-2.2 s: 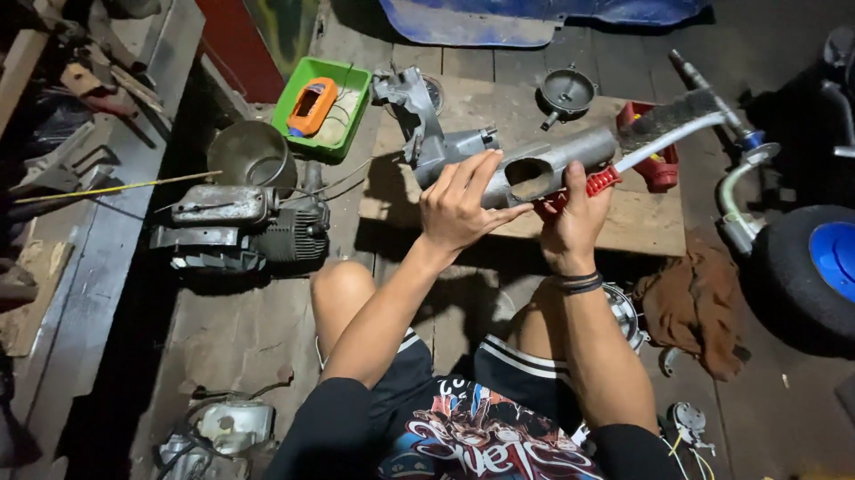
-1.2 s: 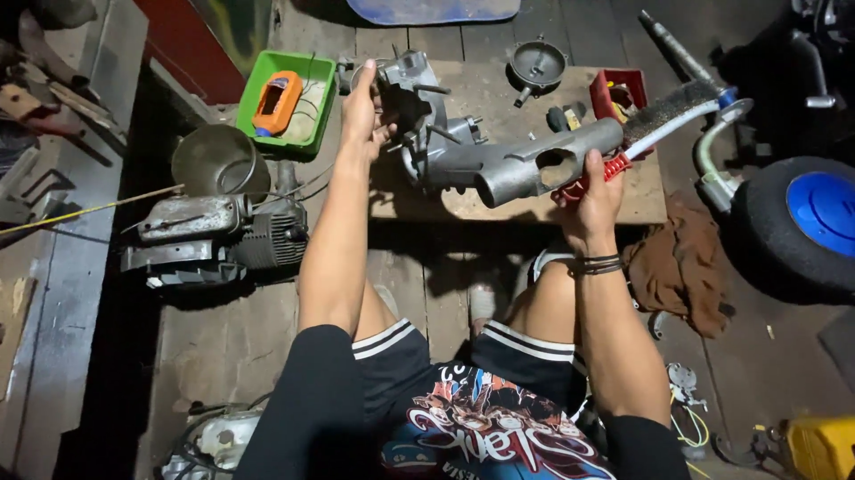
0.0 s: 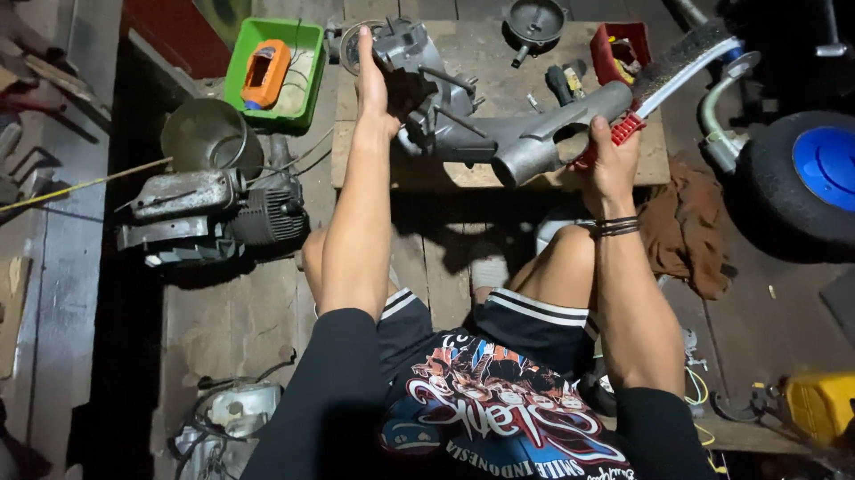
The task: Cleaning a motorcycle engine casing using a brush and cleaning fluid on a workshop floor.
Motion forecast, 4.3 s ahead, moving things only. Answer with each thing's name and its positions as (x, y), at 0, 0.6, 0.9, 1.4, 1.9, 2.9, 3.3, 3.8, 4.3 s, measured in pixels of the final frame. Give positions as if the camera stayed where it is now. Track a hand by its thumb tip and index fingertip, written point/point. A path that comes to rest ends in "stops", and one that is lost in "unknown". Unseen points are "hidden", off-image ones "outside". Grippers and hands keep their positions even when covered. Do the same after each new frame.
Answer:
silver engine casing: (468, 136) (467, 140) (474, 138) (452, 135) (433, 133) (432, 125) (437, 119) (437, 109) (435, 112)
red-handled wire brush: (655, 93) (662, 90) (665, 95) (596, 108) (564, 114) (572, 104) (565, 195) (534, 155) (533, 131)
left hand: (361, 34)/(394, 42) (374, 56)/(414, 54) (399, 53)/(434, 64) (398, 55)/(404, 56) (374, 70)/(384, 72) (397, 79)/(401, 93) (388, 50)/(363, 30) (436, 67)/(433, 52) (433, 66)/(431, 55)
right hand: (601, 120)/(608, 111) (608, 124)/(619, 117) (612, 125)/(628, 117) (569, 128)/(561, 140) (538, 138)/(547, 136) (567, 145)/(559, 132) (560, 225)/(571, 209) (527, 189)/(542, 166) (525, 167)/(541, 142)

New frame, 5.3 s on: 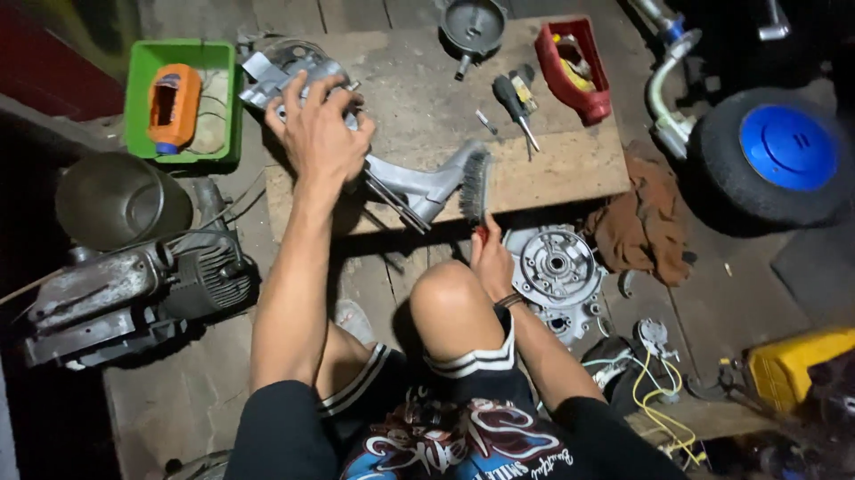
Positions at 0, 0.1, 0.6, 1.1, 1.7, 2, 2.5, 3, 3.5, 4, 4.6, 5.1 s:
red-handled wire brush: (477, 200) (487, 172) (493, 156) (486, 175) (487, 173) (481, 203) (495, 157) (492, 167) (481, 201) (491, 167) (477, 195) (486, 179)
right hand: (476, 239)/(491, 216) (480, 209)/(493, 190) (483, 192)/(500, 168) (476, 211)/(492, 196) (479, 210)/(493, 202) (475, 240)/(491, 215) (487, 196)/(499, 188) (484, 204)/(497, 189) (476, 239)/(492, 215) (484, 203)/(500, 180) (474, 233)/(489, 208) (479, 218)/(493, 193)

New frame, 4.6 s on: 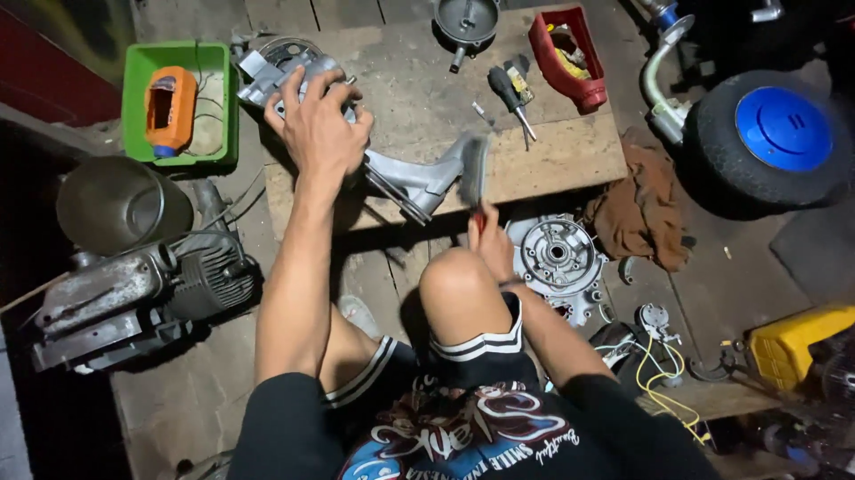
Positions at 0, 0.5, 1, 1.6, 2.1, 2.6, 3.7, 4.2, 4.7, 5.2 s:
red-handled wire brush: (476, 187) (484, 171) (643, 151) (489, 227) (482, 191) (475, 208) (480, 190) (474, 211) (484, 175) (486, 169)
left hand: (361, 114)/(357, 99) (362, 121)/(357, 110) (370, 109)/(363, 99) (376, 92)/(357, 91) (357, 103)/(360, 91) (353, 100)/(358, 84) (352, 96)/(359, 82) (350, 106)/(360, 94) stops
right hand: (473, 225)/(488, 200) (478, 209)/(491, 184) (602, 193)/(645, 181) (485, 257)/(498, 234) (473, 226)/(486, 207) (466, 240)/(482, 219) (469, 221)/(484, 206) (465, 239)/(481, 219) (472, 204)/(487, 193) (476, 197)/(492, 179)

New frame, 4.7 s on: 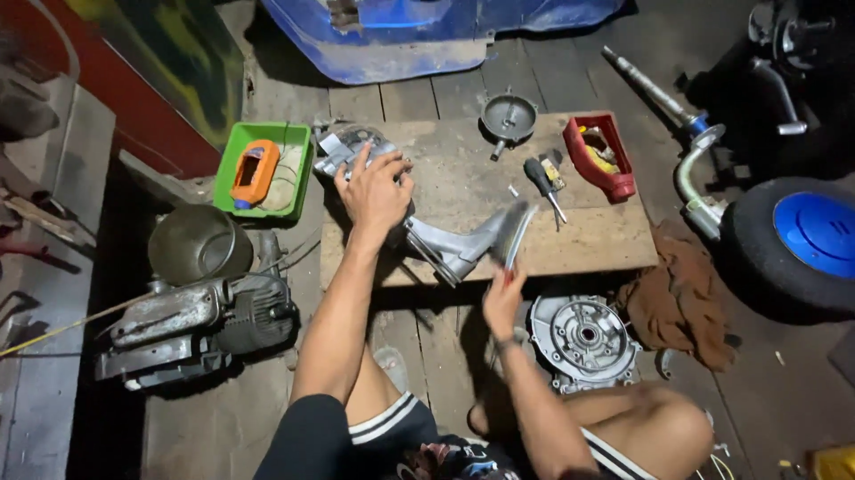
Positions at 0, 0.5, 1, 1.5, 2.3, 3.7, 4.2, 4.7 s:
red-handled wire brush: (512, 244) (514, 239) (501, 260) (493, 274) (492, 274) (523, 237) (514, 250) (491, 270)
right hand: (499, 269)/(514, 261) (503, 263)/(519, 248) (489, 287)/(503, 274) (486, 301)/(500, 286) (479, 300)/(496, 285) (507, 257)/(518, 251) (497, 271)/(512, 264) (473, 301)/(493, 283)

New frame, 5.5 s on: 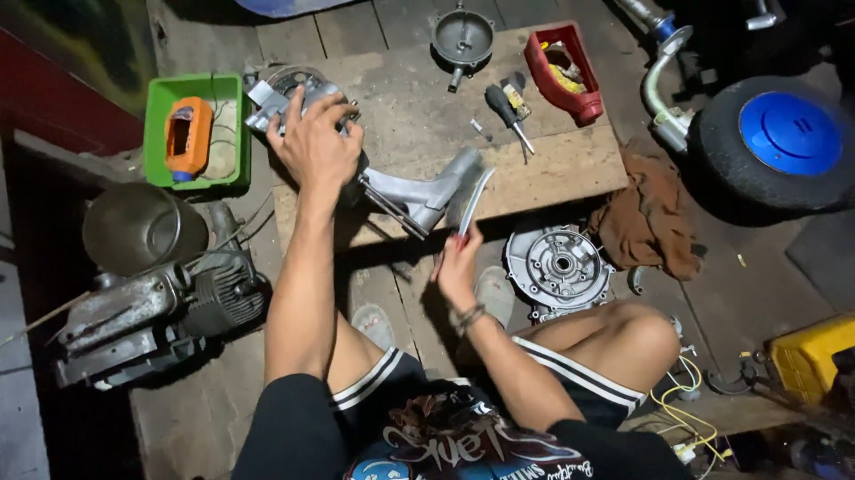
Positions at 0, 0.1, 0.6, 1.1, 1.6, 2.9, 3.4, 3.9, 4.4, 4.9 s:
red-handled wire brush: (466, 211) (471, 207) (485, 175) (489, 166) (469, 201) (474, 208) (483, 175) (481, 177) (473, 214) (473, 215)
right hand: (452, 239)/(470, 219) (455, 236)/(471, 218) (466, 202)/(486, 186) (474, 194)/(491, 181) (456, 234)/(472, 216) (462, 237)/(478, 218) (470, 212)/(488, 190) (467, 211)/(482, 199) (461, 246)/(479, 224) (462, 246)/(480, 226)

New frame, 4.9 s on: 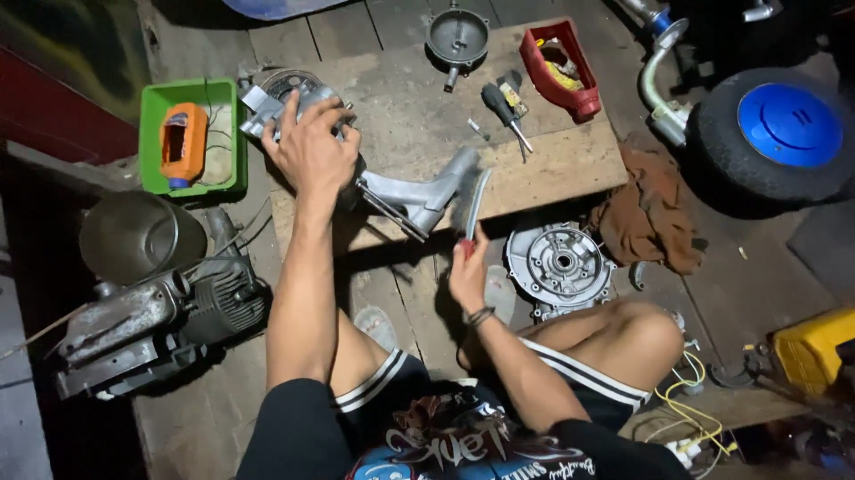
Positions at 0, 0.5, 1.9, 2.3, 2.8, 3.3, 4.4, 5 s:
red-handled wire brush: (470, 216) (482, 187) (476, 177) (462, 190) (461, 167) (456, 163) (463, 185) (474, 179)
right hand: (460, 248)/(477, 227) (468, 220)/(484, 203) (472, 216)/(488, 189) (466, 227)/(475, 202) (472, 211)/(475, 184) (465, 208)/(472, 179) (474, 227)/(480, 199) (478, 223)/(484, 196)

